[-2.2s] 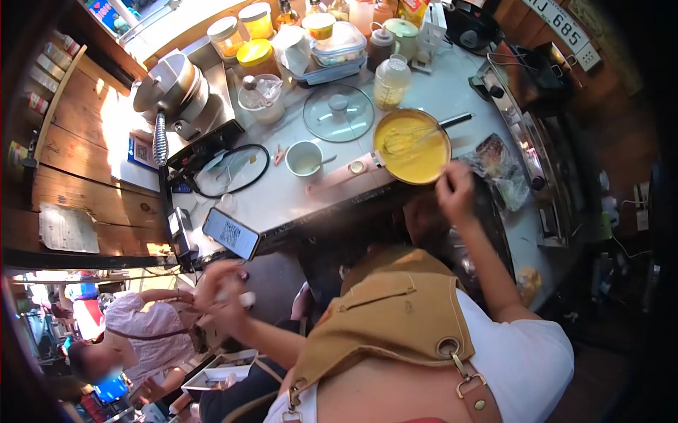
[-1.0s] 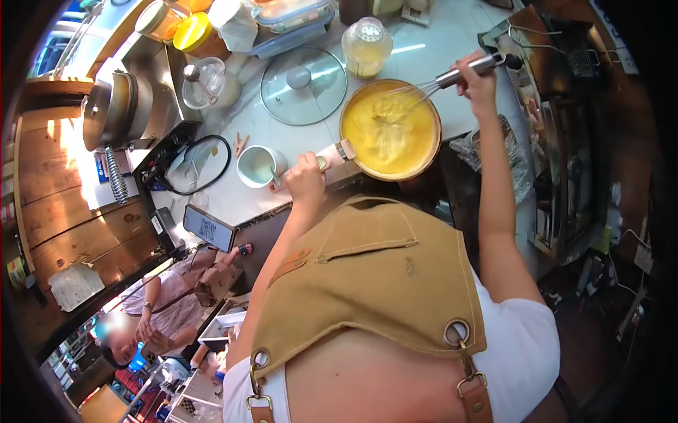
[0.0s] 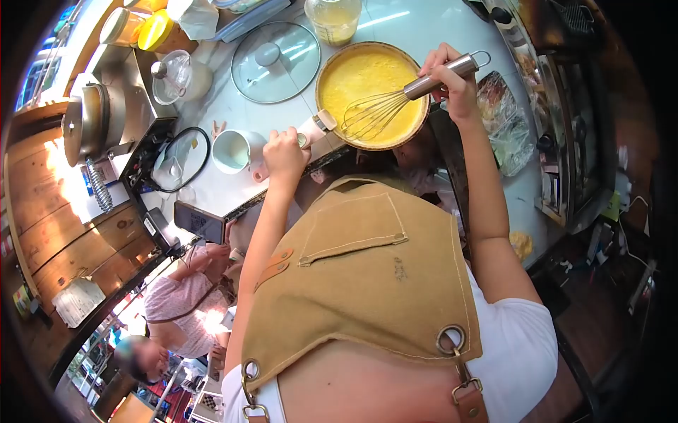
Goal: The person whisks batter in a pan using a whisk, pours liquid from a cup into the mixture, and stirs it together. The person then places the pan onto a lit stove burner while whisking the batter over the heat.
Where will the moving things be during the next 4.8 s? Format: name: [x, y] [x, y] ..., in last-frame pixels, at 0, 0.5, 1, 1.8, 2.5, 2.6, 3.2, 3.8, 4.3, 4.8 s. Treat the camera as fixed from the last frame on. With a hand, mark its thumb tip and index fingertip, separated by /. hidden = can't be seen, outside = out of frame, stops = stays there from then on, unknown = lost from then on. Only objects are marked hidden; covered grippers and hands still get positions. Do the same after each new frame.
metal balloon whisk: [409, 92] [413, 88] [415, 107] [430, 104] [421, 75] [413, 83] [400, 74] [387, 119] [409, 144] [426, 104]
pink-handled pan of yellow batter: [373, 96] [374, 96] [374, 95] [375, 97] [373, 97] [371, 97] [368, 99] [359, 104] stops
right hand: [433, 69]/[440, 72] [437, 68]/[441, 69] [446, 92]/[452, 99] [455, 94]/[456, 84] [442, 65]/[431, 57] [435, 69]/[420, 64] [380, 68]/[379, 64] [394, 134]/[379, 125] [416, 150]/[405, 139] [461, 102]/[456, 94]

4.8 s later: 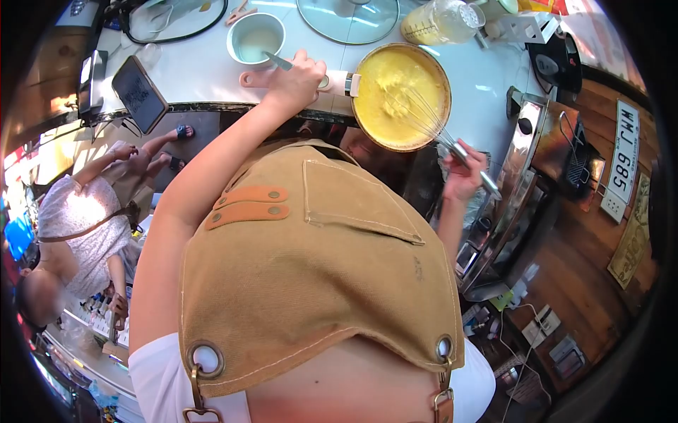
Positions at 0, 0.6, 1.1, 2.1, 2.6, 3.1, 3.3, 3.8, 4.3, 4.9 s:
metal balloon whisk: [442, 139] [460, 129] [465, 115] [463, 113] [461, 119] [471, 120] [467, 146] [457, 142] [449, 141] [460, 142]
left hand: [306, 83]/[311, 75] [308, 81]/[312, 75] [309, 86]/[310, 80] [313, 83]/[313, 78] [313, 83]/[313, 77] [315, 82]/[314, 77] [314, 84]/[313, 78] [314, 83]/[314, 79] [312, 83]/[312, 79] [322, 88]/[314, 80]
right hand: [470, 158]/[469, 150] [485, 129]/[483, 129] [490, 114]/[485, 116] [479, 109]/[475, 112] [478, 117]/[473, 118] [489, 122]/[486, 125] [488, 150]/[483, 150] [477, 155]/[472, 154] [463, 146]/[463, 148] [470, 149]/[470, 152]

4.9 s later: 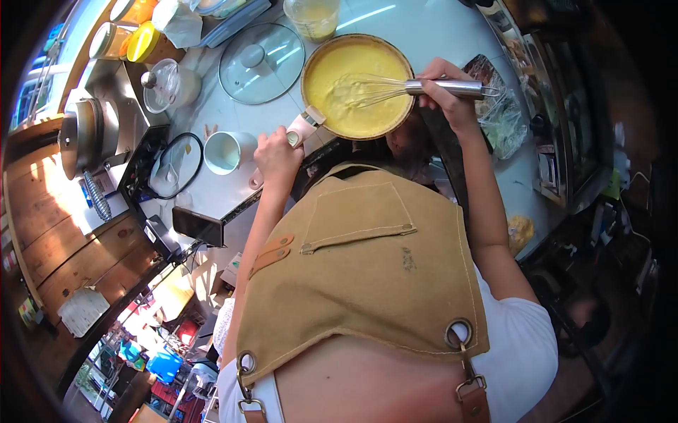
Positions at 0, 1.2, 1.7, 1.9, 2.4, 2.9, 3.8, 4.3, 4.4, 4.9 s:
metal balloon whisk: [409, 87] [408, 56] [419, 66] [416, 78] [415, 82] [411, 75] [417, 70] [421, 65] [410, 53] [407, 47]
right hand: [424, 84]/[427, 86] [420, 51]/[422, 53] [436, 54]/[439, 57] [434, 62]/[438, 66] [435, 67]/[437, 68] [426, 64]/[429, 68] [435, 55]/[439, 59] [433, 48]/[437, 52] [428, 44]/[433, 47] [422, 34]/[426, 38]

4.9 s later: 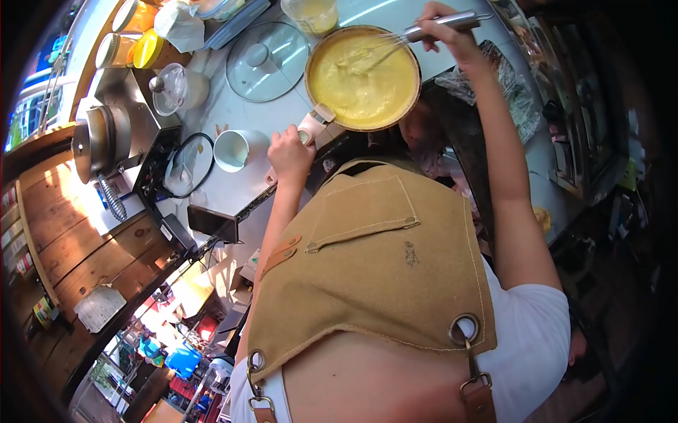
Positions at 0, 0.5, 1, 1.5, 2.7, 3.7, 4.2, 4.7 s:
metal balloon whisk: [408, 36] [398, 38] [430, 79] [402, 92] [377, 92] [370, 99] [389, 128] [373, 122]
right hand: [422, 22]/[426, 26] [408, 35]/[412, 37] [444, 68]/[449, 72] [399, 103]/[409, 99] [373, 109]/[377, 100] [360, 121]/[367, 114] [376, 133]/[375, 121] [372, 131]/[370, 128]

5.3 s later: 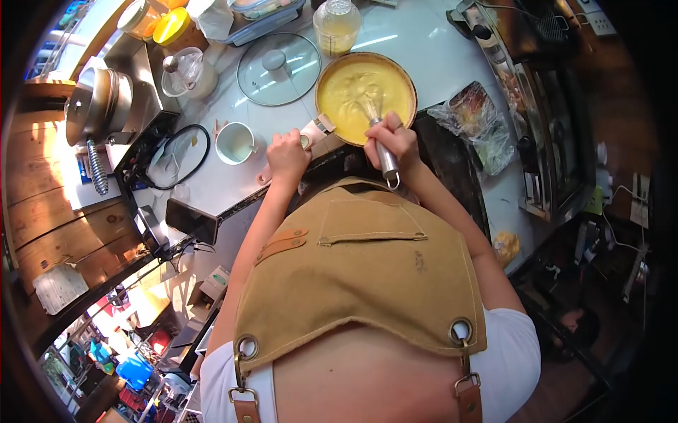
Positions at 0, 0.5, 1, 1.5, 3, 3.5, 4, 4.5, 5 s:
metal balloon whisk: [376, 127] [362, 132] [355, 139] [416, 117] [423, 153] [440, 145] [434, 133] [444, 131] [448, 120]
pink-handled pan of yellow batter: [366, 99] [365, 99] [366, 99] [366, 99] [355, 93] [342, 87] [336, 85] [358, 95] [323, 82]
left hand: [300, 145]/[297, 143] [301, 144]/[296, 143] [299, 148]/[297, 143] [309, 144]/[301, 138] [299, 148]/[285, 136] [281, 139]/[269, 133] [276, 132]/[265, 129] [300, 146]/[288, 137] [263, 128]/[255, 124]
right hand: [370, 144]/[372, 136] [356, 146]/[360, 142] [351, 159]/[356, 152] [413, 123]/[418, 109] [426, 153]/[424, 149] [441, 144]/[439, 139] [436, 129]/[435, 126] [444, 126]/[443, 126] [445, 114]/[443, 116]

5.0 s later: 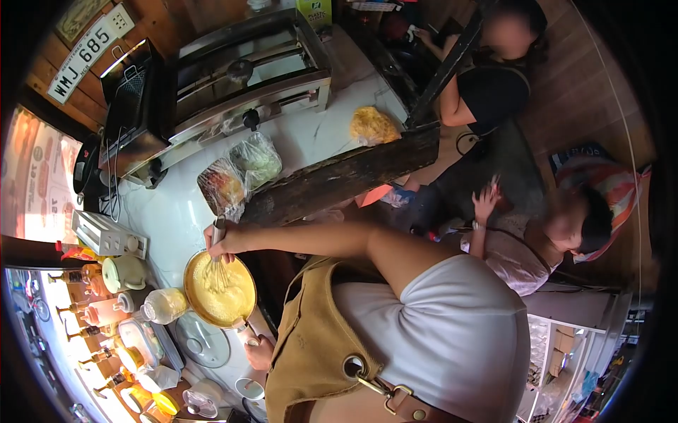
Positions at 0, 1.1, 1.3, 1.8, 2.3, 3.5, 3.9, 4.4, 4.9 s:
metal balloon whisk: [217, 247] [204, 275] [190, 278] [188, 275] [191, 275] [185, 281] [192, 267] [192, 273] [185, 282]
right hand: [211, 253]/[214, 252] [194, 265]/[197, 264] [184, 269]/[186, 268] [180, 269]/[182, 266] [182, 271]/[184, 267] [180, 280]/[182, 275] [174, 257]/[176, 253] [176, 266]/[181, 264] [173, 274]/[176, 273]

